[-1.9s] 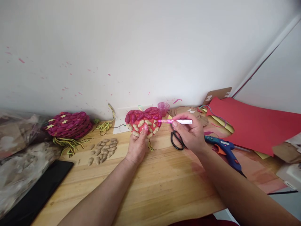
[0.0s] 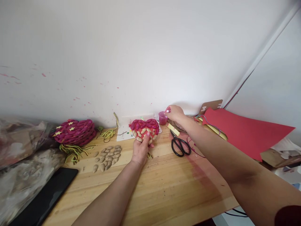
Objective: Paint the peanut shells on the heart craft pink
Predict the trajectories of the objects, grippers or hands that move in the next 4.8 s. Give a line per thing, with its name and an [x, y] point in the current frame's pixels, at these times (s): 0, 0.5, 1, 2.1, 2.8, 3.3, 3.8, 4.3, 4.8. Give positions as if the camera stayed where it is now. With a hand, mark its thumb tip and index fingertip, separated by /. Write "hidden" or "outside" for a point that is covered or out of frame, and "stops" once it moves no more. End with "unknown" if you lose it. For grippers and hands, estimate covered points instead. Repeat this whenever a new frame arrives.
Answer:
peanut shell heart craft: [144, 129] [145, 129] [146, 129] [150, 130] [151, 130] [153, 130] [153, 131] [149, 130] [149, 129]
white and pink paintbrush: [166, 112] [167, 111] hidden [170, 133] [169, 134] [170, 132] [173, 130] stops
left hand: [152, 132]/[150, 133] [152, 132]/[151, 134] [152, 131]/[152, 137] [155, 134]/[156, 142] [158, 136]/[158, 150] [159, 138]/[158, 150] [159, 139]/[158, 150] [156, 136]/[156, 146] [156, 136]/[156, 146]

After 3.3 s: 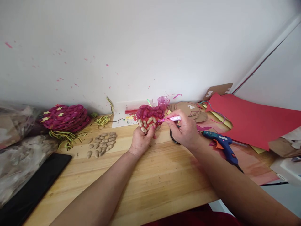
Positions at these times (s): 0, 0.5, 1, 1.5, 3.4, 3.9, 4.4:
white and pink paintbrush: [169, 119] [172, 116] [171, 117] [172, 117] [175, 114] stops
right hand: [166, 120]/[167, 120] [170, 115]/[171, 115] [170, 116]/[171, 116] [169, 117]/[171, 117] [173, 112]/[174, 113] [173, 111]/[175, 112] [172, 114]/[173, 114]

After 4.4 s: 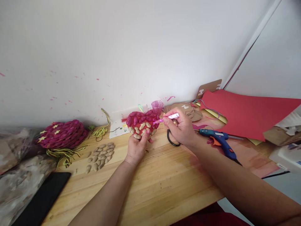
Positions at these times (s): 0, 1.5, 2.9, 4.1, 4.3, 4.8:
left hand: [150, 130]/[150, 141] [150, 128]/[147, 132] [148, 128]/[145, 133] stops

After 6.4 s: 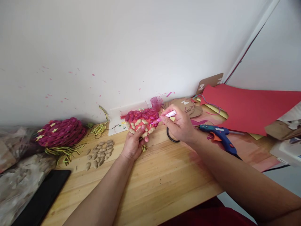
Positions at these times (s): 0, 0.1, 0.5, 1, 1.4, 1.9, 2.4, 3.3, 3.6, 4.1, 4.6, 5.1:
white and pink paintbrush: [165, 117] [165, 117] [164, 117] [165, 117] [163, 118] [163, 118] [164, 118] [163, 119] [162, 120] [159, 123] [160, 122] [162, 120]
right hand: [161, 117]/[164, 117] [162, 116]/[164, 117] [160, 117]/[164, 117] [162, 115]/[164, 115] [160, 117]/[163, 117] [160, 116]/[163, 117] [161, 116]/[163, 117] [160, 118]/[162, 118] [158, 120]/[160, 120] [155, 123]/[158, 123] [156, 123]/[159, 123] [158, 121]/[161, 122]

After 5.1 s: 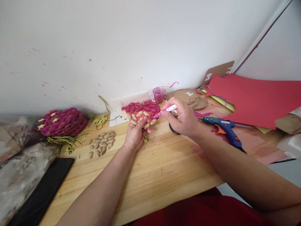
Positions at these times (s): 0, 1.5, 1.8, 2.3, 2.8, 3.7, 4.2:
right hand: [161, 112]/[164, 112] [165, 106]/[167, 107] [165, 106]/[167, 106] [164, 106]/[167, 106] [164, 107]/[166, 107] [160, 112]/[163, 113] [166, 104]/[168, 105]

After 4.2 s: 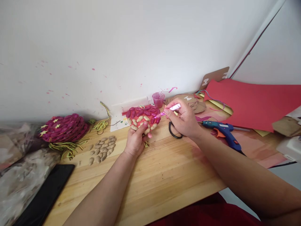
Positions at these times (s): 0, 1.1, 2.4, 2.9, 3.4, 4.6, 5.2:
peanut shell heart craft: [142, 117] [140, 116] [140, 116] [141, 116] [140, 115] [137, 115] [137, 117]
white and pink paintbrush: [167, 112] [168, 110] [163, 116] [159, 120] [160, 119] [165, 114] [166, 112]
left hand: [150, 121]/[147, 124] [150, 120]/[147, 123] [149, 120]/[149, 126] [150, 121]/[150, 129] [150, 121]/[149, 126] [146, 119]/[143, 120] [145, 119]/[142, 121]
right hand: [165, 109]/[167, 110] [166, 109]/[168, 108] [160, 115]/[162, 116] [157, 120]/[159, 122] [159, 120]/[158, 120] [162, 113]/[164, 114] [162, 111]/[165, 113]

